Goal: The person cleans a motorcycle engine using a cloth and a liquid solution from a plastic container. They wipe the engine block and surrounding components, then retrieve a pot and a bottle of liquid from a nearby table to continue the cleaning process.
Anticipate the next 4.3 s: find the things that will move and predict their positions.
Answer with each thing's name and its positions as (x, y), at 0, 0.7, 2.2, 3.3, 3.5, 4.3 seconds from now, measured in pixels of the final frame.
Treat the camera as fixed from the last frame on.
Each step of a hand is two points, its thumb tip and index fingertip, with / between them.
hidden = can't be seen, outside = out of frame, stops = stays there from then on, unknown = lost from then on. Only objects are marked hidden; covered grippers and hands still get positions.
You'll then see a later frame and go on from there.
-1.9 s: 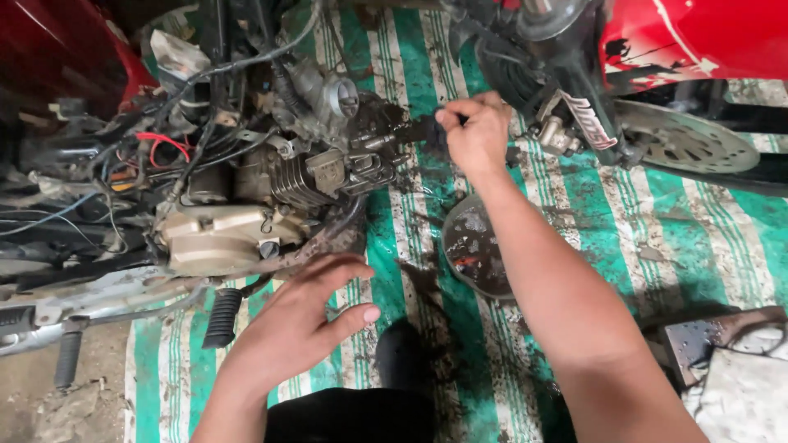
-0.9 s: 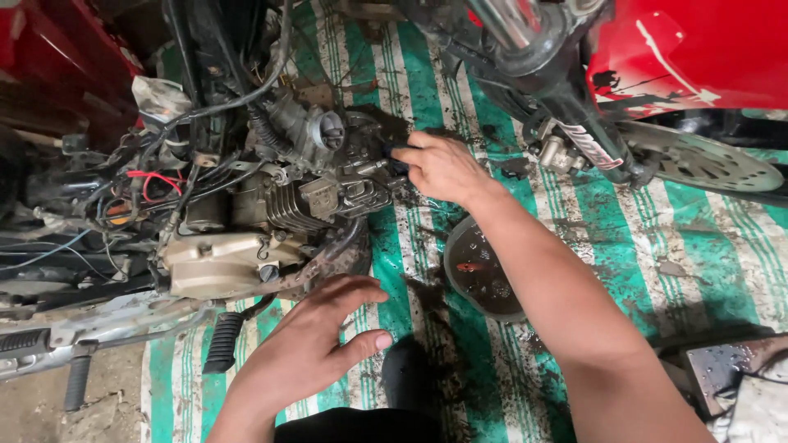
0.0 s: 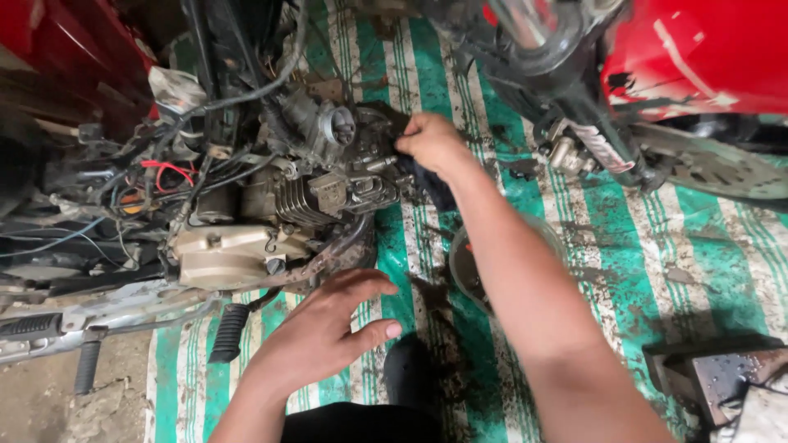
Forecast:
dark cleaning cloth: (430, 182) (408, 152) (429, 154) (425, 162) (453, 154) (411, 147)
left hand: (395, 327)/(393, 293) (402, 338)/(401, 298) (379, 337)/(381, 298) (392, 344)/(398, 303) (390, 348)/(396, 307) (396, 352)/(405, 312)
right hand: (401, 149)/(406, 144) (410, 157)/(395, 128) (419, 149)/(416, 136) (422, 127)/(421, 132) (456, 128)/(459, 123) (413, 150)/(411, 135)

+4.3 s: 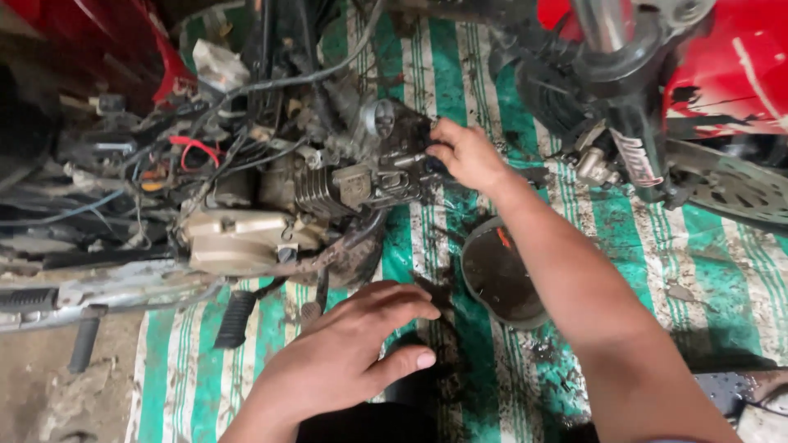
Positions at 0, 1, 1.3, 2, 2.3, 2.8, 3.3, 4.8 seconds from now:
dark cleaning cloth: (433, 150) (435, 199) (444, 202) (456, 185) (451, 188) (523, 268) hidden (510, 226)
left hand: (426, 356)/(433, 316) (420, 392)/(431, 345) (413, 395)/(423, 348) (404, 401)/(417, 346) (404, 398)/(417, 340) (389, 377)/(393, 331) (442, 347)/(430, 322) (445, 345)/(439, 310)
right hand: (435, 153)/(436, 138) (437, 162)/(439, 168) (437, 167)/(447, 175) (445, 131)/(445, 144) (459, 162)/(461, 151) (512, 257)/(517, 245) (487, 296)/(499, 280) (517, 228)/(510, 207)

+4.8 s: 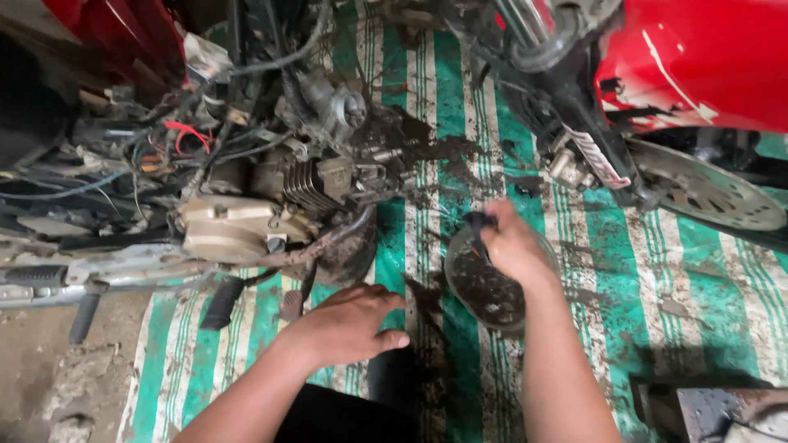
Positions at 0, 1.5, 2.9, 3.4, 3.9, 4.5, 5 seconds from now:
dark cleaning cloth: (480, 231) (505, 289) hidden hidden hidden hidden hidden
left hand: (399, 340)/(400, 308) (379, 379)/(386, 342) unknown
right hand: (486, 233)/(481, 213) (511, 283)/(510, 279) (501, 320)/(518, 313) (505, 324)/(520, 323) (501, 326)/(511, 312) (544, 288)/(479, 277) (531, 325)/(544, 303)

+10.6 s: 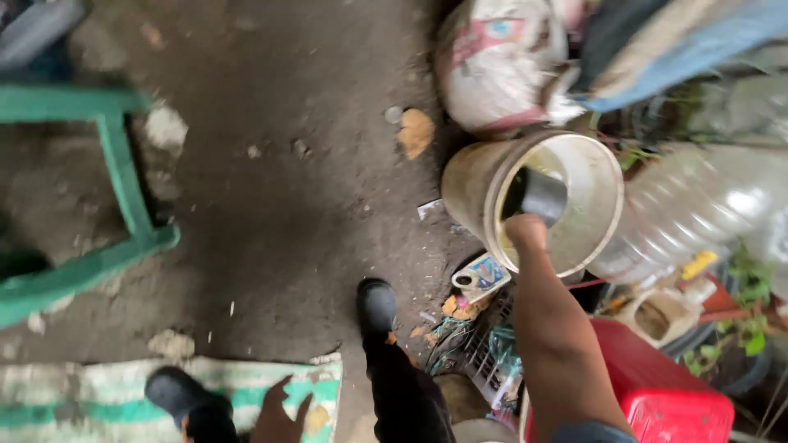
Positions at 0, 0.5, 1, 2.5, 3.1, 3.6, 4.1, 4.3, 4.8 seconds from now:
black water dipper (pot with handle): (534, 197) (578, 294) outside outside outside outside outside outside outside
blue soap bar: outside outside outside (232, 305) (254, 405) outside outside outside (273, 430)
left hand: (312, 395)/(290, 373) (443, 393)/(443, 388) (338, 403)/(346, 401) outside outside outside outside outside outside
right hand: (517, 225)/(515, 233) (547, 351)/(552, 343) (352, 410)/(327, 397) outside outside outside outside outside outside

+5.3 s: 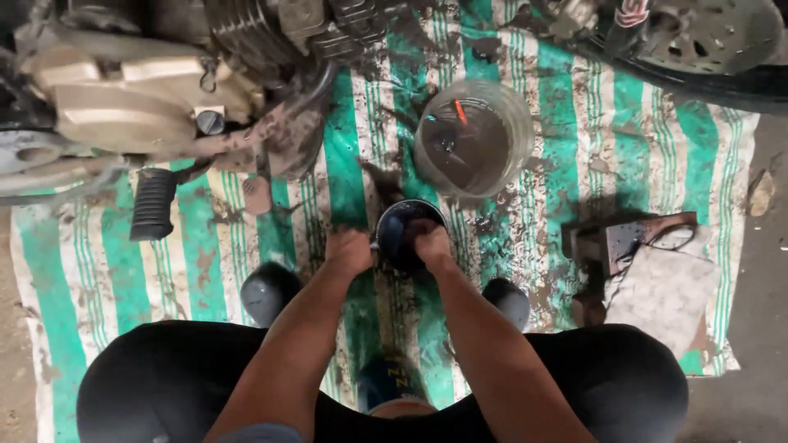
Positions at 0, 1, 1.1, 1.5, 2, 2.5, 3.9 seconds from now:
black water dipper (pot with handle): (410, 236) (366, 252) stops
left hand: (361, 251)/(357, 251) (397, 242)/(400, 256) (410, 241)/(408, 249) (420, 204)/(433, 206) (406, 226)/(420, 220) (389, 215)/(403, 215) (401, 251)/(389, 244)
right hand: (418, 236)/(413, 226) (408, 225)/(417, 215) (411, 227)/(418, 218) (424, 241)/(422, 229) (419, 203)/(410, 234) (404, 210)/(411, 207) (412, 244)/(405, 236)

